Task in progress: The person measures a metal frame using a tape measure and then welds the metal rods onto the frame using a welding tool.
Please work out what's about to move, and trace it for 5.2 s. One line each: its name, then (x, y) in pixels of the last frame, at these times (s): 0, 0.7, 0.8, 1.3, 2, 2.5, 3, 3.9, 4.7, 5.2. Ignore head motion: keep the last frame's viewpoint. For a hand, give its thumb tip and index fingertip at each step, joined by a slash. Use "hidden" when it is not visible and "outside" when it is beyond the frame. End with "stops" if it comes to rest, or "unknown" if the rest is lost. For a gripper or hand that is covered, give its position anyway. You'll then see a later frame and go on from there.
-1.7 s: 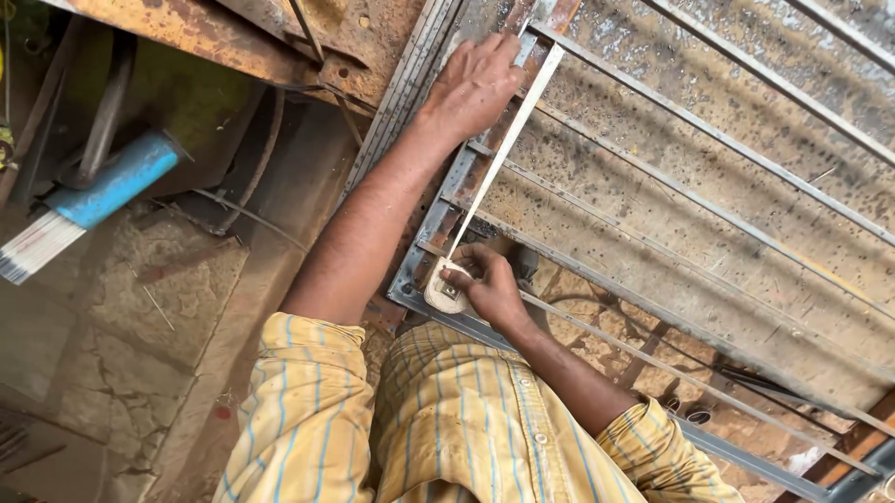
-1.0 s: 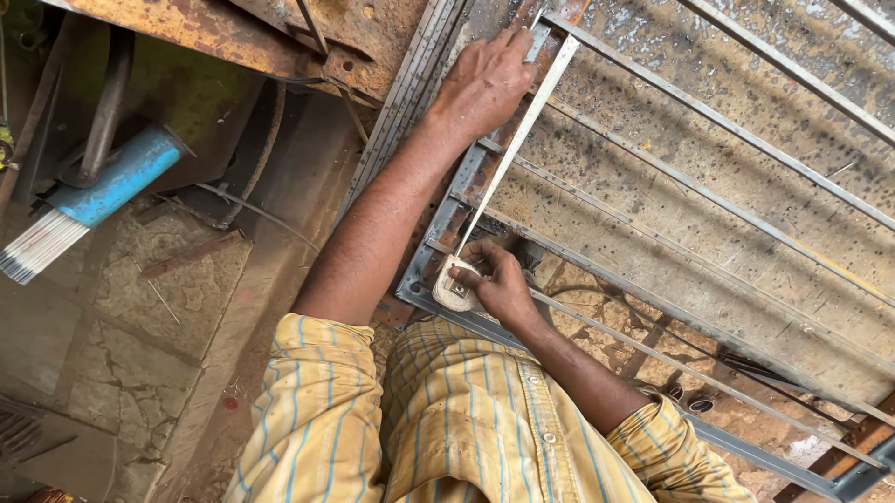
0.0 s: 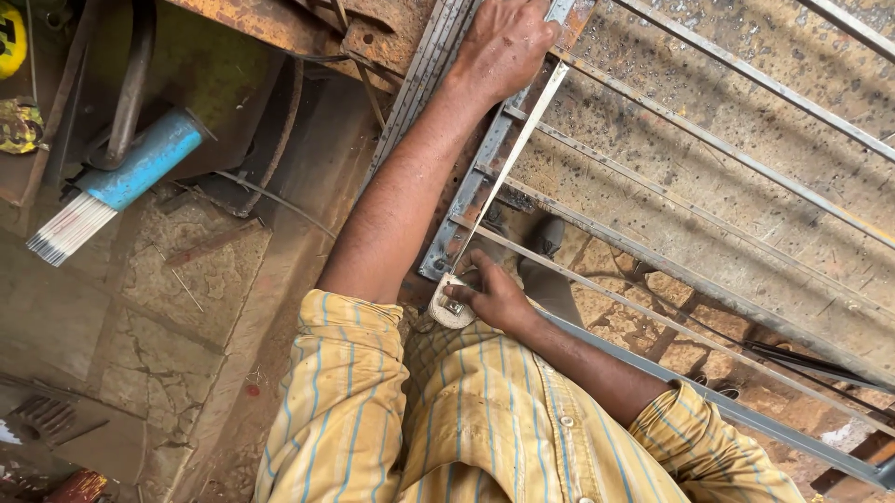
white tape measure: (452, 302) (495, 313) (541, 303) (841, 425) outside outside outside outside outside outside
thin metal rod with yellowish stain: (755, 168) (784, 189) (786, 190) (763, 172) stops
thin metal rod: (727, 231) (727, 231) (727, 231) (727, 231) (727, 231) (744, 237) (751, 238) (757, 239) (770, 246) (770, 246)
left hand: (536, 23)/(542, 11) (534, 42)/(541, 40) (537, 42)/(539, 37) (554, 62)/(569, 28) (889, 338)/outside (885, 316)/(883, 305) (877, 313)/(884, 297) (876, 303)/(867, 293) (866, 374)/(874, 351) (860, 362)/(855, 345)
right hand: (447, 292)/(460, 268) (497, 312)/(497, 281) (534, 304)/(543, 278) (822, 419)/(848, 401) outside outside outside outside/(839, 497) outside/(837, 497) outside/(837, 496)

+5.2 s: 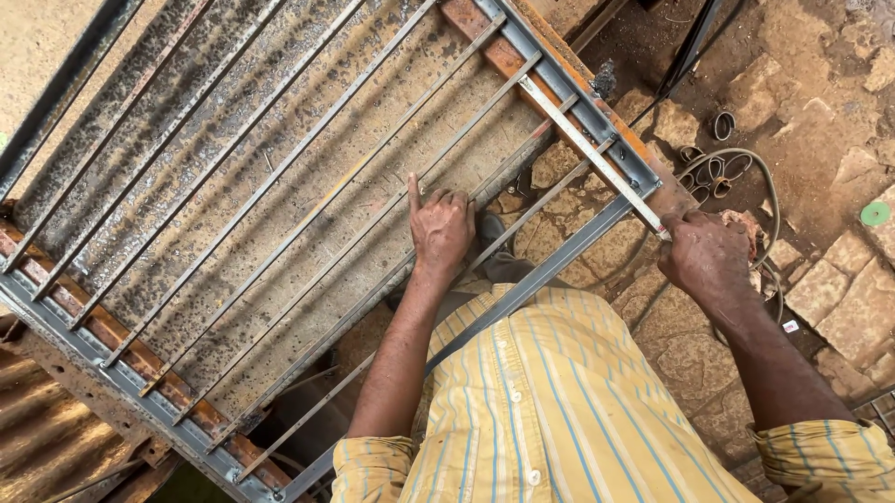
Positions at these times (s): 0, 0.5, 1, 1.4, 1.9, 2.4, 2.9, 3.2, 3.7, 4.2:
white tape measure: (671, 242) (699, 258) (710, 271) (709, 271) (710, 272) (674, 233) (638, 203) (636, 200) (639, 199) (601, 155)
left hand: (471, 201)/(461, 195) (469, 202)/(459, 194) (470, 200)/(462, 192) (469, 202)/(461, 193) (470, 203)/(460, 196) (435, 162)/(416, 147) (375, 155)/(374, 151) stops
right hand: (674, 254)/(666, 225) (692, 269)/(688, 248) (713, 288)/(700, 261) (713, 290)/(702, 258) (711, 290)/(705, 262) (679, 232)/(670, 211) (645, 207)/(641, 193) (643, 209)/(634, 184) (647, 208)/(638, 188) (618, 149)/(612, 133)

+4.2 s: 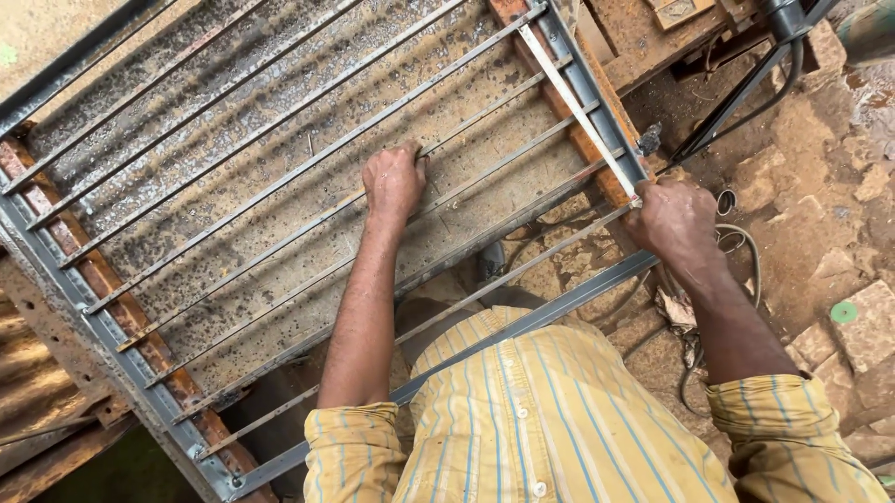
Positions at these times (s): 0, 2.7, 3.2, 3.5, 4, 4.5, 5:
white tape measure: (640, 208) outside stops
blue welding electrode holder: hidden outside (857, 81) (796, 183) (695, 355) (634, 262) (611, 216)
right hand: (655, 206)/(650, 190) outside unknown

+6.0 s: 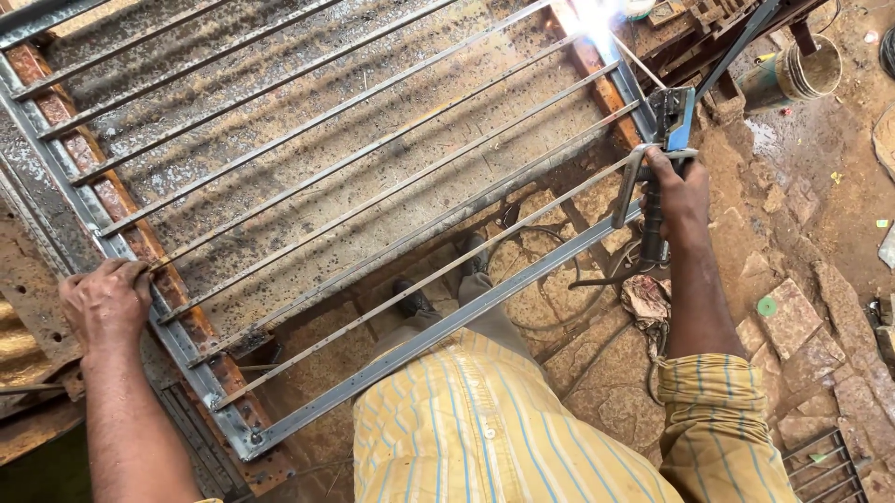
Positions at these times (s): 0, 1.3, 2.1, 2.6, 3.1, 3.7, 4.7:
blue welding electrode holder: (675, 131) (677, 130) (675, 132) (673, 133) (663, 141) (679, 184) (677, 178)
thin metal rod: (390, 193) (390, 193) (388, 194) (401, 187) stops
left hand: (149, 282)/(144, 272) (146, 285)/(140, 263) (179, 319)/(177, 297) (184, 321)/(178, 302) stops
right hand: (651, 152)/(657, 166) (656, 154)/(677, 154) unknown

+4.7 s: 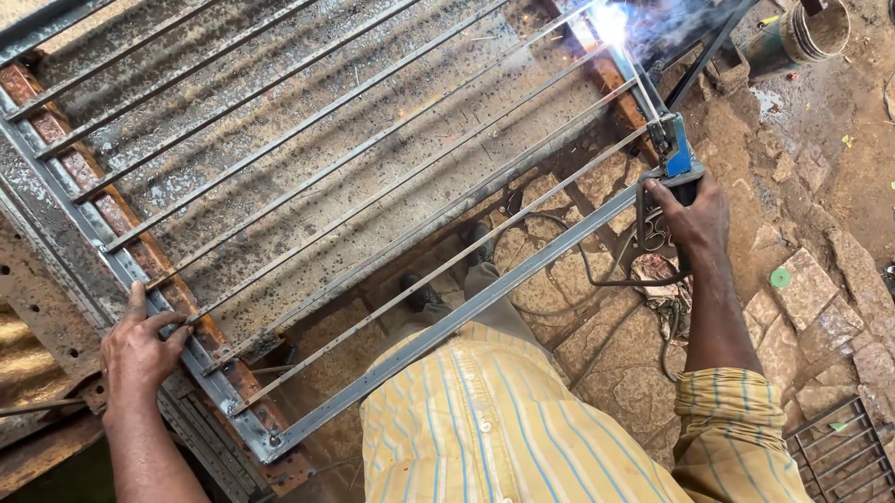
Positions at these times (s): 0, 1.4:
blue welding electrode holder: (677, 154) (705, 172)
right hand: (652, 185)/(674, 182) (671, 199)/(693, 200)

